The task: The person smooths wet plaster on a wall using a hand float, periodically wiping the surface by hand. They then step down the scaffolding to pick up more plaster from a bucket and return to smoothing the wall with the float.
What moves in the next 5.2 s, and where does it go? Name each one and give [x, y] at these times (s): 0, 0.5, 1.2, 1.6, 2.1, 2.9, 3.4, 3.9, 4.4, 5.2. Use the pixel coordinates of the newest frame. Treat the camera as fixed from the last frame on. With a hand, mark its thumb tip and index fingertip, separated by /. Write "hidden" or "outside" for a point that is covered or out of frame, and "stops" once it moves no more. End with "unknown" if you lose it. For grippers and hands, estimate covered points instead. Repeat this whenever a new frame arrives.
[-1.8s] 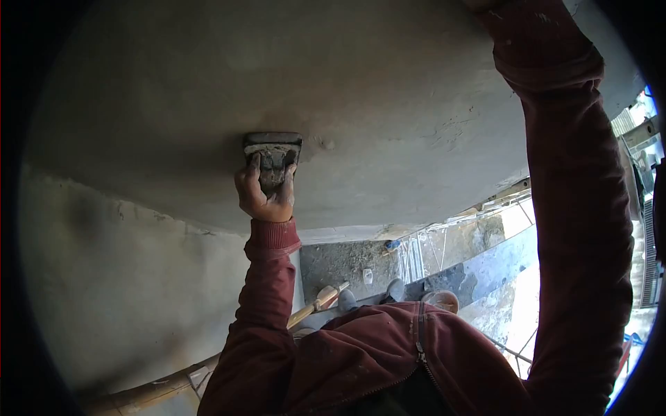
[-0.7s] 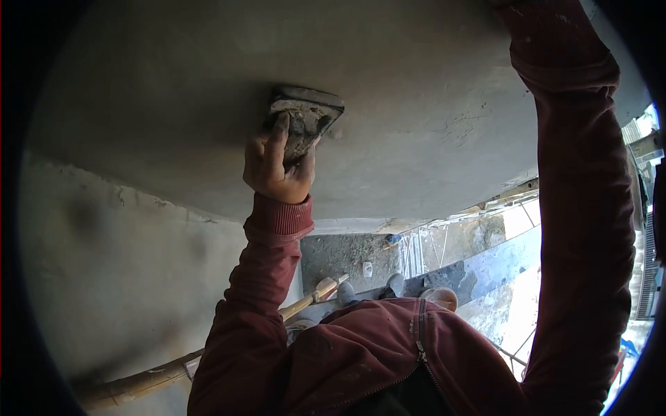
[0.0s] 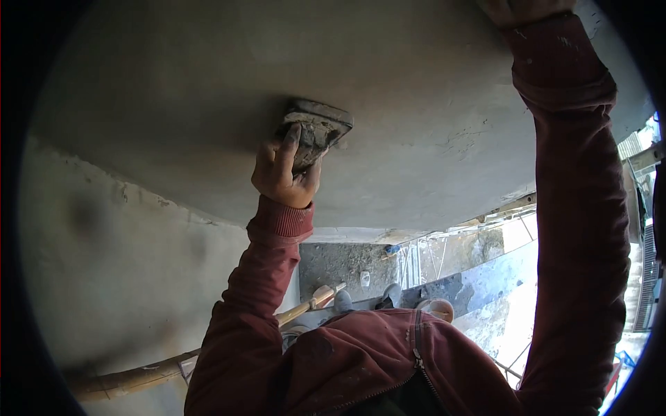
rectangular sponge hand float: [311, 132] [244, 132] [267, 173] [285, 173] [340, 178] [338, 170] [334, 175] [272, 136] [313, 163] [275, 152]
left hand: [311, 150]/[285, 129] [271, 139]/[230, 128] [287, 168]/[247, 165] [310, 173]/[272, 171] [348, 188]/[321, 179] [347, 184]/[325, 165] [341, 191]/[327, 173] [296, 141]/[251, 137] [330, 176]/[296, 166] [281, 165]/[248, 165]

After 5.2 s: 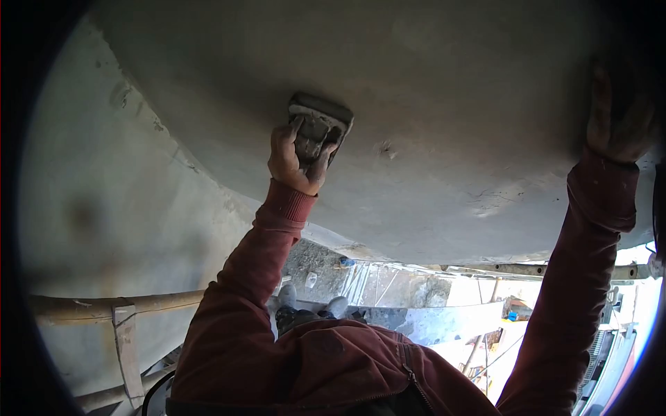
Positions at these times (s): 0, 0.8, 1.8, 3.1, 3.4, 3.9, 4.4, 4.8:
rectangular sponge hand float: [317, 128] [409, 91] [353, 100] [339, 164] [371, 188] [373, 276] [392, 311] [400, 330]
left hand: [314, 143]/[284, 127] [386, 118]/[382, 76] [346, 126]/[346, 84] [352, 171]/[317, 155] [382, 200]/[355, 177] [367, 282]/[358, 255] [379, 315]/[401, 286] [372, 177]/[365, 114]

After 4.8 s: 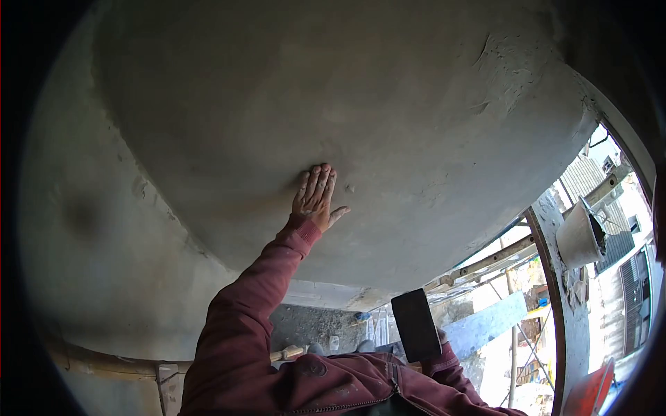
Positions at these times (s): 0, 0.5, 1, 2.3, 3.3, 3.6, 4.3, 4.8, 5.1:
rectangular sponge hand float: [416, 326] [414, 350] [413, 408] [403, 372] [381, 277] [386, 220] [382, 193] [383, 202] [383, 201]
left hand: [346, 209]/[326, 168] [320, 244]/[312, 209] [315, 348]/[303, 321] [346, 385]/[339, 368] [334, 121]/[343, 85] [330, 93]/[341, 58] stops
right hand: [435, 326]/[422, 323] [422, 354]/[416, 350] [416, 405]/[417, 407] [400, 376]/[408, 376] [375, 287]/[387, 278] [374, 230]/[395, 225] [367, 206]/[393, 191] [371, 208]/[395, 194] [372, 211]/[389, 194]

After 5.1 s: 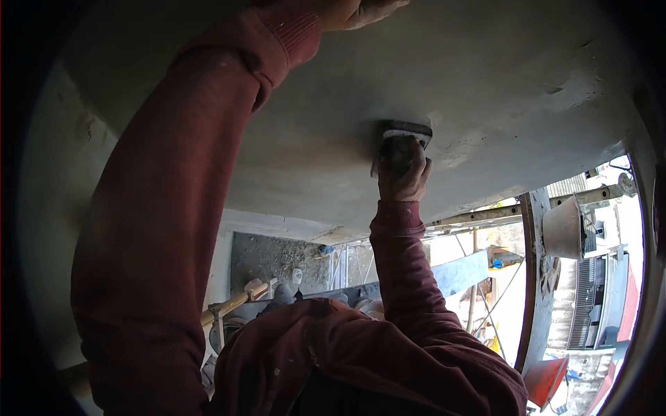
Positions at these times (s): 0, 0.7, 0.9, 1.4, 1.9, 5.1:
rectangular sponge hand float: [402, 148] [399, 127] [406, 135] [390, 142] [421, 132] [403, 152]
right hand: [384, 157]/[413, 141] [385, 147]/[407, 124] [391, 148]/[416, 126] [378, 152]/[395, 130] [409, 139]/[443, 125] [387, 153]/[425, 146]

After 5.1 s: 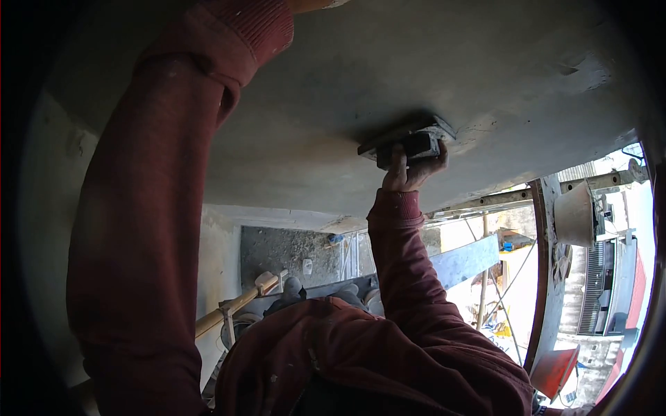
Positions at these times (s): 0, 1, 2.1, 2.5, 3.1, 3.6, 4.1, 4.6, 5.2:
rectangular sponge hand float: [407, 141] [347, 147] [434, 214] [441, 186] [453, 126] [416, 154] [487, 121] [454, 137] [465, 108]
right hand: [389, 143]/[430, 134] [343, 162]/[339, 145] [436, 211]/[456, 204] [439, 186]/[457, 184] [436, 142]/[466, 137] [412, 158]/[429, 150] [465, 125]/[494, 127] [446, 139]/[474, 139] [451, 126]/[479, 123]

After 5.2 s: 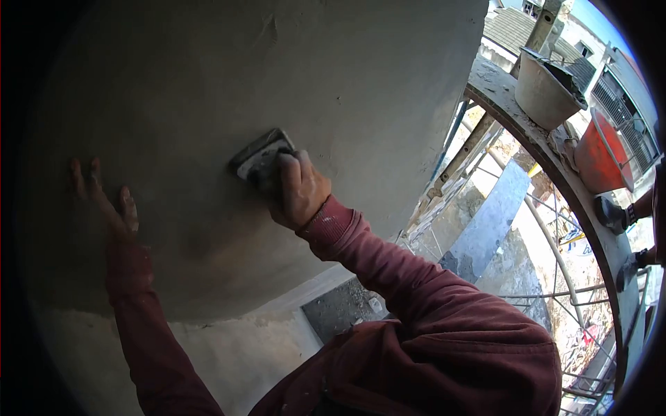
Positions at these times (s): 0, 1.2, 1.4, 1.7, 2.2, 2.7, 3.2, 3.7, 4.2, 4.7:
rectangular sponge hand float: [267, 164] [392, 119] [345, 148] [364, 140] [355, 200] [300, 205] [301, 210] [293, 178] [294, 192] [292, 176]
right hand: [274, 186]/[288, 162] [380, 130]/[393, 107] [353, 156]/[369, 131] [357, 153]/[385, 130] [345, 199]/[369, 184] [297, 220]/[309, 199] [297, 216]/[308, 195] [289, 198]/[307, 176] [288, 211]/[304, 187] [289, 184]/[310, 158]

